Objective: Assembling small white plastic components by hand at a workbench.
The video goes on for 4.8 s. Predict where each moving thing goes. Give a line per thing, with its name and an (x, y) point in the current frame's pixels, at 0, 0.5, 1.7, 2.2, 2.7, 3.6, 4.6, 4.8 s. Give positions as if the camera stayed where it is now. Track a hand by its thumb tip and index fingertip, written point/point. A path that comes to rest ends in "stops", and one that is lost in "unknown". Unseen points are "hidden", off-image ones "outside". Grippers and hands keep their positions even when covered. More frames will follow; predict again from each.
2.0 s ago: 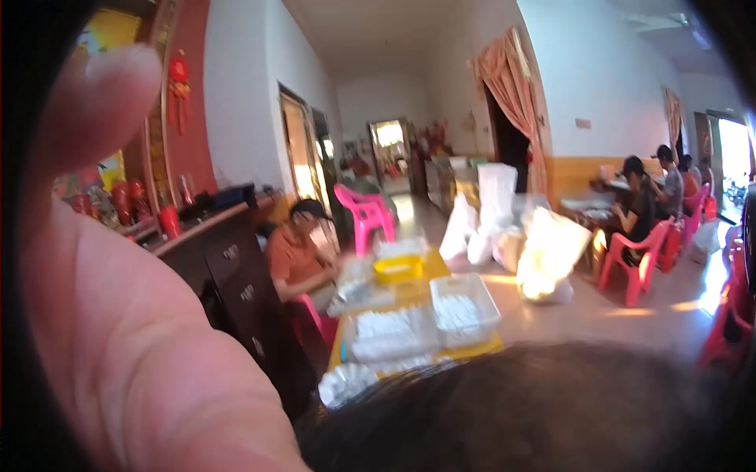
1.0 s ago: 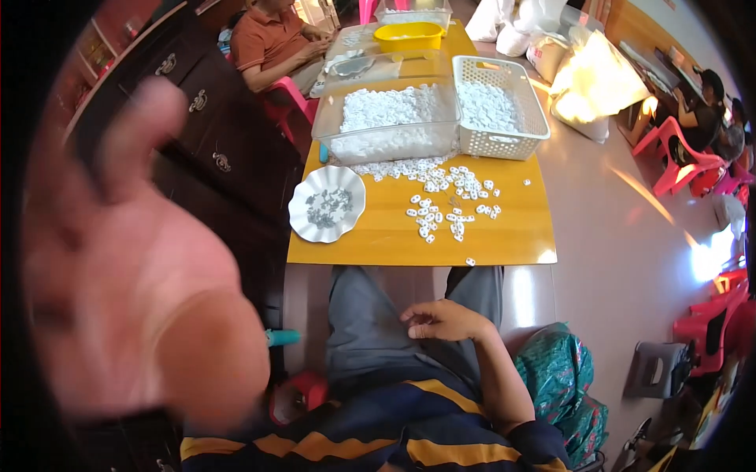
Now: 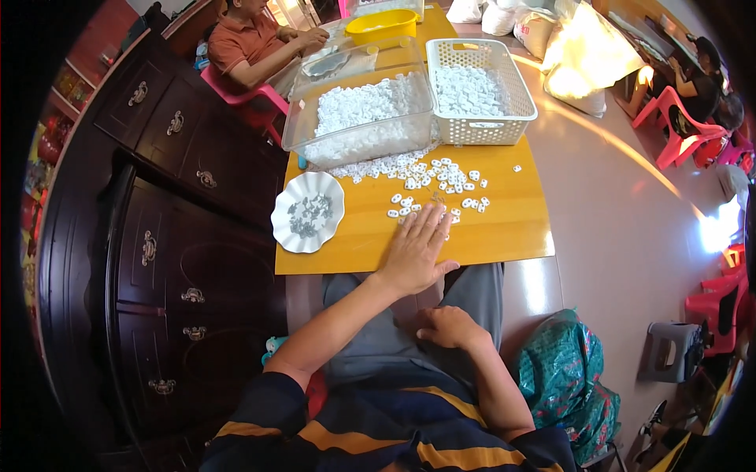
small white plastic base piece: (457, 252) (457, 252) (457, 252) (457, 252) (457, 252) (444, 240) hidden hidden
left hand: (456, 265)/(450, 218) (431, 231)/(422, 196) (414, 223)/(412, 196) (420, 217)/(417, 193) (433, 226)/(428, 201) (430, 271)/(429, 252) (407, 273)/(405, 272) (407, 274)/(406, 270)
right hand: (419, 334)/(424, 319) (421, 331)/(427, 318) (420, 330)/(424, 316) (419, 329)/(423, 315) (419, 332)/(423, 316) (463, 241)/(467, 240) (453, 233)/(463, 232) (458, 234)/(465, 235)

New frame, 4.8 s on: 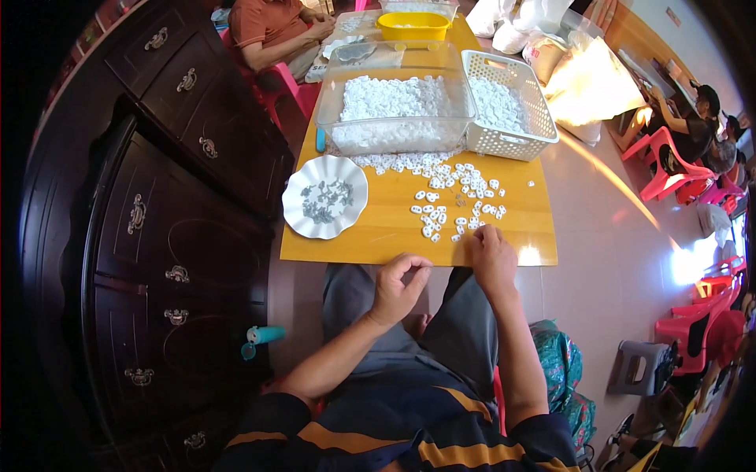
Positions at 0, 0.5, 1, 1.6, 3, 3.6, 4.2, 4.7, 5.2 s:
white oval two-hole plastic cover: hidden hidden hidden hidden hidden (456, 216) (453, 279) stops
left hand: (427, 270)/(426, 267) (441, 286)/(446, 282) (443, 289)/(448, 279) (444, 290)/(448, 278) (446, 279)/(460, 259) (454, 216)/(453, 213) (450, 274)/(450, 280) (455, 278)/(452, 283) (454, 280)/(451, 286)
right hand: (474, 238)/(480, 239) (460, 290)/(458, 286) (455, 295)/(458, 289) (456, 294)/(460, 291) (461, 292)/(469, 293) (471, 289)/(475, 286) (468, 290)/(472, 288) (465, 291)/(469, 288) unknown

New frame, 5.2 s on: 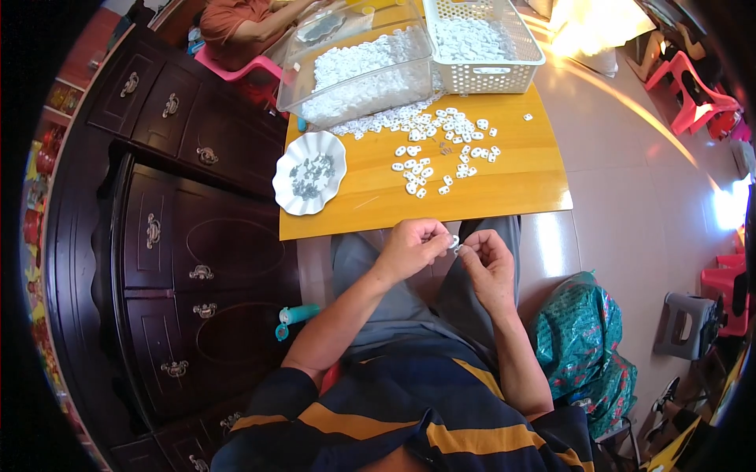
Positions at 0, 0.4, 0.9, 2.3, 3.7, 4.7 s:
small white plastic base piece: (458, 248) (458, 247) (460, 248) (463, 250) (504, 183) (504, 183)
white oval two-hole plastic cover: (454, 241) (457, 244) (460, 243) (463, 247) (504, 182) (504, 182)
left hand: (449, 238)/(448, 245) (453, 242)/(452, 247) (462, 258)/(464, 226) (464, 254)/(467, 238) (487, 175)/(484, 164) (487, 218)/(489, 219)

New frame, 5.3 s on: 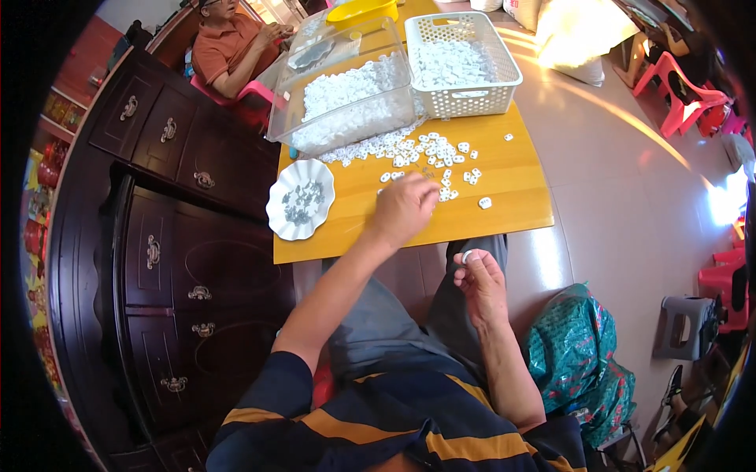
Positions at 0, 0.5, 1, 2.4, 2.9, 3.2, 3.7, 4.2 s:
white oval two-hole plastic cover: (467, 255) (467, 255) (466, 257) hidden hidden hidden (450, 212) (450, 212)
small white plastic base piece: (425, 214) (425, 214) (425, 214) (425, 214) (428, 234) (430, 247) (433, 270) (424, 278)
left hand: (438, 198)/(438, 195) (428, 178)/(425, 179) (432, 174)/(429, 172) (376, 269)/(378, 267) (380, 273)/(381, 271) (383, 273)/(383, 271) (409, 270)/(408, 263) (418, 274)/(418, 266)
right hand: (473, 252)/(468, 256) (470, 254)/(466, 248) (468, 255)/(466, 251) (455, 212)/(457, 206) (436, 212)/(437, 208) (435, 212)/(440, 210) (436, 271)/(434, 264) (430, 277)/(427, 273)

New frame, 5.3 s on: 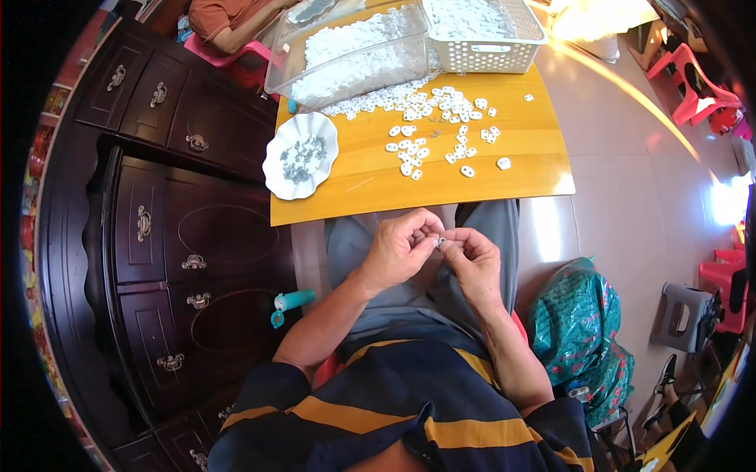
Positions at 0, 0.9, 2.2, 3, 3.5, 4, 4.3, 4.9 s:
small white plastic base piece: (441, 241) (459, 229) (446, 249) (447, 242) (449, 241) (455, 232) stops
white oval two-hole plastic cover: hidden hidden hidden (424, 152) (426, 147) (431, 206) (437, 222) (434, 225)
tiny metal clip: hidden hidden (429, 211) (428, 182) stops
left hand: (435, 236)/(438, 230) (430, 137)/(429, 136) (423, 214)/(419, 210) (421, 156)/(419, 152) (422, 149)/(421, 147) (426, 202)/(433, 194) (433, 220)/(440, 215) (432, 225)/(438, 220)
right hand: (442, 242)/(441, 237) (463, 230)/(463, 225) (452, 239)/(446, 239) (455, 235)/(450, 234) (457, 234)/(452, 233) (464, 229)/(458, 225) (464, 231)/(459, 226) (458, 232)/(456, 229)

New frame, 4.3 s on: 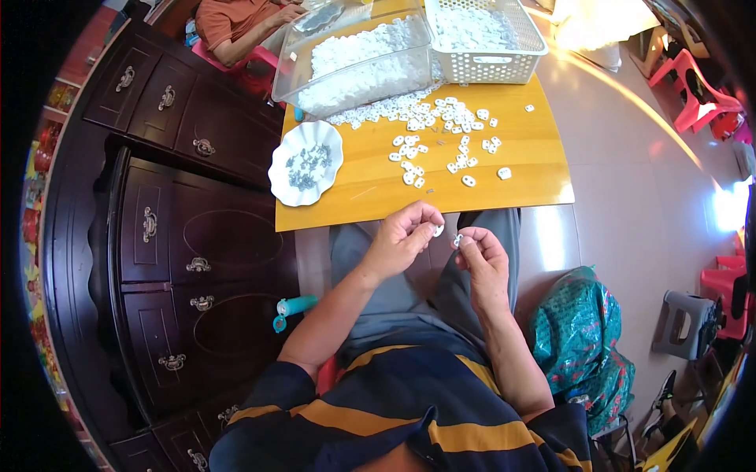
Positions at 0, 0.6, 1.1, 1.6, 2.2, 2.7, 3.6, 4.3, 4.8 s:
white oval two-hole plastic cover: (438, 230) (436, 233) (440, 235) (443, 239) (446, 242) (447, 243) (444, 245) (447, 244) (451, 243)
left hand: (434, 227)/(442, 223) (433, 233)/(439, 228) (437, 237)/(442, 226) (437, 244)/(444, 229) (441, 245)/(450, 233) (452, 259)/(458, 226) (448, 255)/(452, 233) (449, 253)/(454, 234) (455, 251)/(458, 234)
right hand: (464, 238)/(460, 234) (459, 240)/(457, 236) (456, 242)/(454, 240) stops

